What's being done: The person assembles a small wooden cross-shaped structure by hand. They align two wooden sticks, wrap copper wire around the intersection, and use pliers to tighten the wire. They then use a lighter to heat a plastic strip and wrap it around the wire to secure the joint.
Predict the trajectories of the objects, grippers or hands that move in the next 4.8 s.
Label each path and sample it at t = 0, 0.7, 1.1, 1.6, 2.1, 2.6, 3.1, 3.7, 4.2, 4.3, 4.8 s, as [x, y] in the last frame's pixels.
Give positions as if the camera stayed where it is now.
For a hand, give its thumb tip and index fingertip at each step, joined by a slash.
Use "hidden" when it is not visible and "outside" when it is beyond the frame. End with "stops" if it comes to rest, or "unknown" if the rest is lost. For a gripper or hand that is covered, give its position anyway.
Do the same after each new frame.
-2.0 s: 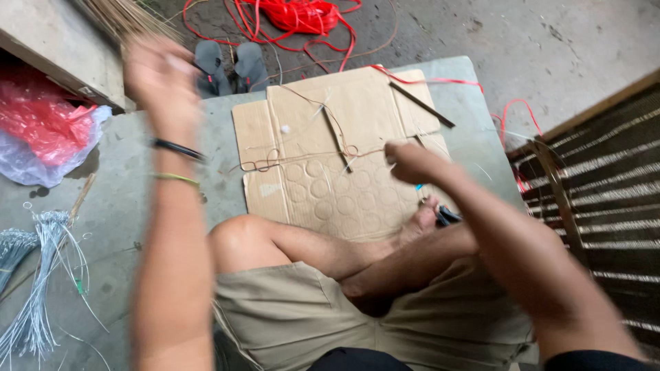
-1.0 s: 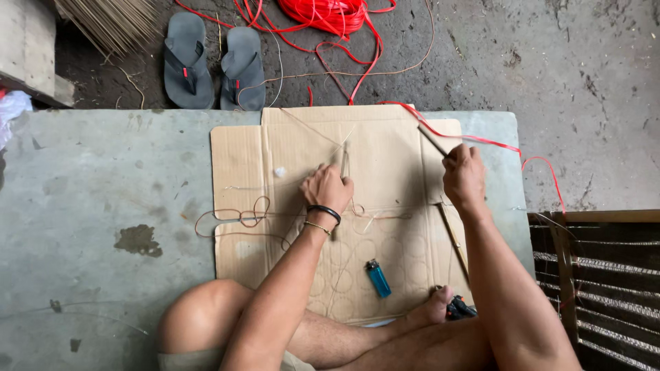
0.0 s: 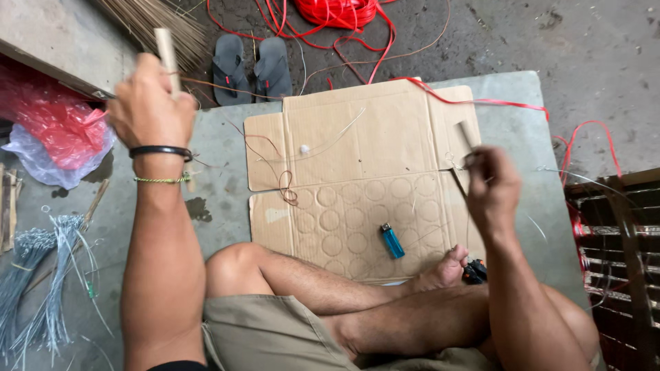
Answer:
light bamboo stick: [177, 108] [346, 185] [352, 204] [348, 198] [346, 194] [347, 195] [349, 193] stops
dark bamboo stick: [480, 165] [440, 198] [396, 174] [390, 168] [387, 168] [387, 166] [388, 166] [388, 166] [391, 166] stops
long copper wire: [276, 170] [293, 150] [284, 144] [283, 150] [281, 149] [283, 147] [285, 147] [285, 146] [287, 144] stops
left hand: [196, 104]/[184, 95] [360, 183]/[338, 123] [368, 202]/[366, 164] [362, 172]/[373, 167] [362, 172]/[363, 161] [362, 172]/[366, 163] [365, 172]/[363, 161] [365, 172]/[366, 166] stops
right hand: [473, 158]/[472, 153] [427, 185]/[424, 194] [383, 174]/[376, 178] [382, 169]/[380, 171] [379, 172]/[380, 174] [382, 167]/[382, 178] [377, 169]/[376, 176] [376, 170]/[375, 175] [378, 172]/[375, 175] [378, 172]/[375, 175] [372, 172]/[374, 178]

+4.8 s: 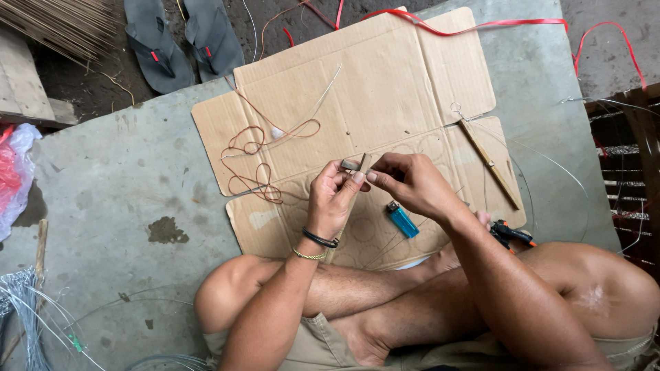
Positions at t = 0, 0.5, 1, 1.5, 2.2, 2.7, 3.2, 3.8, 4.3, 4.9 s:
light bamboo stick: [348, 207] [349, 208] [353, 209] [354, 212] [356, 215] [353, 224] stops
left hand: [361, 174]/[360, 167] [363, 177]/[362, 168] [364, 180]/[363, 166] [343, 171]/[347, 160] [321, 165]/[331, 153] [350, 188]/[357, 183] [357, 181]/[341, 179] [355, 179]/[349, 181] stops
right hand: [371, 177]/[374, 181] [369, 177]/[374, 178] [368, 173]/[379, 180] [367, 175]/[383, 185] [370, 180]/[382, 186] [363, 187]/[370, 189] [358, 188]/[368, 188] [361, 187]/[370, 191] [360, 183]/[372, 195] [362, 179]/[371, 186]

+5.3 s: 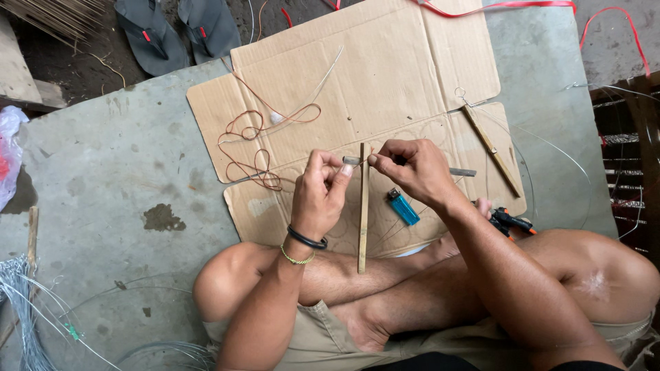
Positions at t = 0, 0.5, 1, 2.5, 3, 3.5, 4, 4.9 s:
light bamboo stick: [364, 208] [369, 234] [364, 246] [363, 250] [357, 246] [354, 243] [370, 269] [357, 246]
dark bamboo stick: [408, 167] [401, 181] [399, 192] [391, 191] [393, 193] [390, 193] [393, 210] [386, 199]
left hand: [347, 167]/[338, 167] [355, 186]/[356, 188] [358, 181]/[346, 177] [335, 202]/[339, 187] [333, 199]/[335, 182] [325, 198]/[327, 205] [341, 196]/[335, 201] [341, 212]/[338, 207]
right hand: [371, 159]/[381, 166] [368, 182]/[376, 190] [351, 214]/[361, 207] [362, 192]/[366, 203] [359, 187]/[352, 188] [358, 183]/[358, 190] [355, 231]/[352, 223] [343, 203]/[354, 208]

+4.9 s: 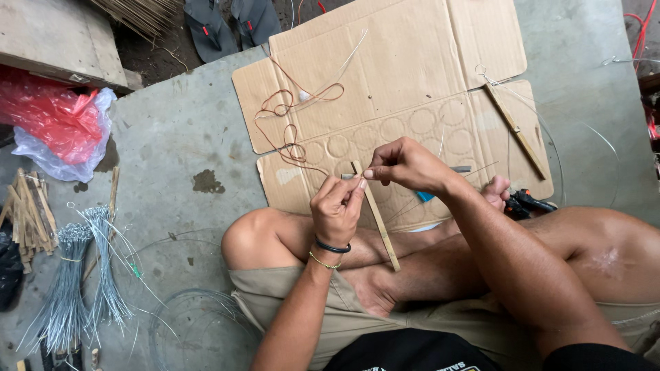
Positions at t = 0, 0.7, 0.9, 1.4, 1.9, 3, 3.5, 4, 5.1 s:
light bamboo stick: [376, 216] [374, 207] [375, 209] [394, 232] [380, 208] [389, 218] [358, 179] [357, 181] [372, 204]
dark bamboo stick: [406, 173] [406, 171] [403, 171] [403, 184] [416, 173] [409, 177] [398, 164] [396, 162] [394, 171]
left hand: [361, 181]/[359, 177] [360, 179]/[356, 177] [355, 175]/[353, 182] [354, 184]/[357, 182] [365, 176]/[362, 176] [353, 173]/[350, 172] [373, 154]/[374, 151] [351, 149]/[347, 157] [351, 133]/[349, 136]
right hand: [365, 175]/[376, 181] [365, 172]/[375, 178] [364, 167]/[376, 175] [370, 200]/[374, 200] [369, 164]/[382, 172] [363, 198]/[372, 190] [374, 142]/[377, 146] [375, 141]/[375, 146] [380, 143]/[377, 145]

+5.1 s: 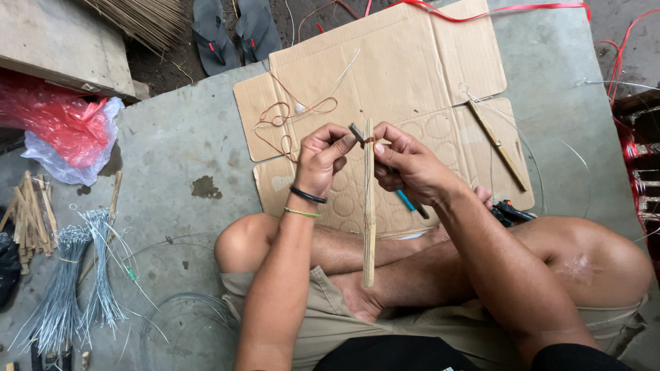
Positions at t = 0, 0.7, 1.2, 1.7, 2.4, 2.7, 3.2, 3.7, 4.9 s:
light bamboo stick: [369, 203] [357, 193] [356, 141] [384, 126] [347, 205] [348, 196] [353, 157] [382, 138] [360, 181]
dark bamboo stick: [390, 172] [396, 170] [400, 158] [418, 141] [395, 180] [392, 176] [396, 170] [409, 146] [397, 166]
long copper wire: [284, 130] [281, 120] [289, 120] [289, 126] [288, 123] [307, 150] [285, 126] [292, 125] [284, 115]
left hand: [351, 138]/[349, 141] [355, 132]/[352, 130] [383, 173]/[383, 165] [371, 184]/[371, 180] [340, 145]/[345, 145] [331, 108]/[330, 109] [371, 173]/[374, 160] [359, 196]/[367, 176] [347, 130]/[355, 129]
right hand: [376, 145]/[374, 147] [366, 153]/[372, 159] [391, 121]/[394, 126] [404, 114]/[405, 111] [374, 148]/[378, 153] [364, 161]/[370, 167] [379, 136]/[384, 142] [397, 120]/[405, 125] [375, 150]/[383, 157]

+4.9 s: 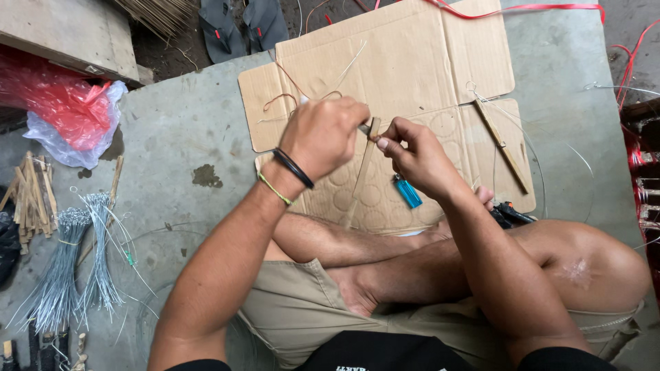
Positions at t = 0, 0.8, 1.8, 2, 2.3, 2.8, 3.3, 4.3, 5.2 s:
light bamboo stick: [362, 173] [382, 123] [357, 175] [357, 165] [351, 158] [355, 158] [355, 181] [324, 123] [292, 142]
dark bamboo stick: [400, 160] [414, 135] [397, 161] [398, 162] [400, 165] [400, 167] [395, 165] [393, 108] [346, 113]
long copper wire: [289, 103] [299, 111] [288, 103] [295, 114] [294, 114] [296, 113] [292, 112] [306, 133] [321, 119]
left hand: [351, 120]/[359, 120] [368, 178]/[378, 162] [338, 105]/[350, 105] [355, 129]/[363, 125] [367, 154]/[376, 137] [368, 164]/[376, 141] [353, 146]/[342, 117] [317, 104]/[304, 83] [261, 106]/[259, 91]
right hand: [378, 142]/[386, 150] [403, 108]/[410, 116] [372, 144]/[379, 152] [374, 140]/[380, 145] [381, 130]/[385, 136] [376, 133]/[382, 139] [370, 147]/[377, 154] [364, 164]/[359, 129] [407, 129]/[412, 144]

